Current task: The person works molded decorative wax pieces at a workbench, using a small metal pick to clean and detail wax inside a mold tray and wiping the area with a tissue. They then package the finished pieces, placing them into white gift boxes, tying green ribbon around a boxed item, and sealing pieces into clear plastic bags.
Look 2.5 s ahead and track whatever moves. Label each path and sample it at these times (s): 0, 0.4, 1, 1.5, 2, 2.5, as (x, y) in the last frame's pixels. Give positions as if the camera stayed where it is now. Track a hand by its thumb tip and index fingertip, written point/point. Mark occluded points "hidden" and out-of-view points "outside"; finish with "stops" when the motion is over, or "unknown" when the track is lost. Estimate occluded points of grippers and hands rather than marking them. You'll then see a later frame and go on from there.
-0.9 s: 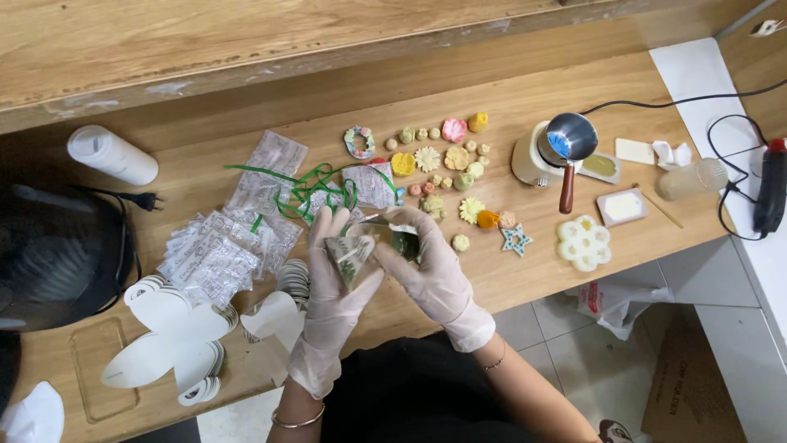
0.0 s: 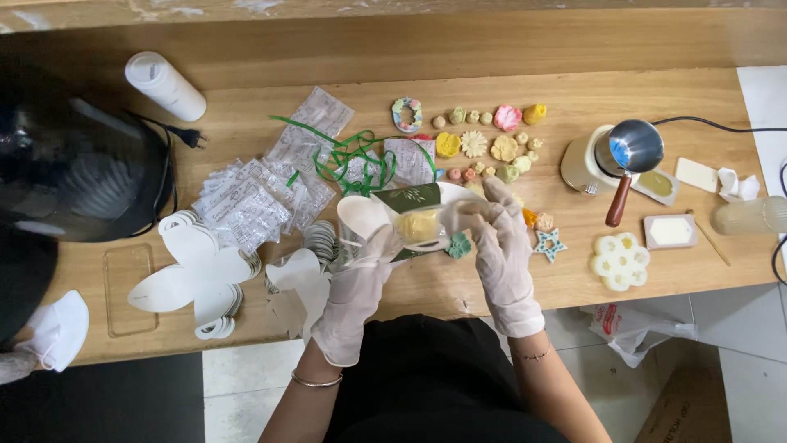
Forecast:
white and green folding gift box: (396, 221) (335, 254) (311, 242) (332, 196) stops
clear plastic bag with yellow wax piece: (419, 226) (456, 229) (434, 234) (431, 269) (445, 270) (447, 271)
left hand: (378, 241)/(389, 229) (317, 248)/(309, 223) (319, 246)/(267, 190) (398, 250)/(375, 210) (454, 298)/(441, 242) (441, 274)/(433, 250)
right hand: (475, 217)/(478, 193) (456, 221)/(454, 210) (451, 229)/(436, 204) (434, 259)/(430, 241) (443, 274)/(447, 257) (467, 271)/(461, 246)

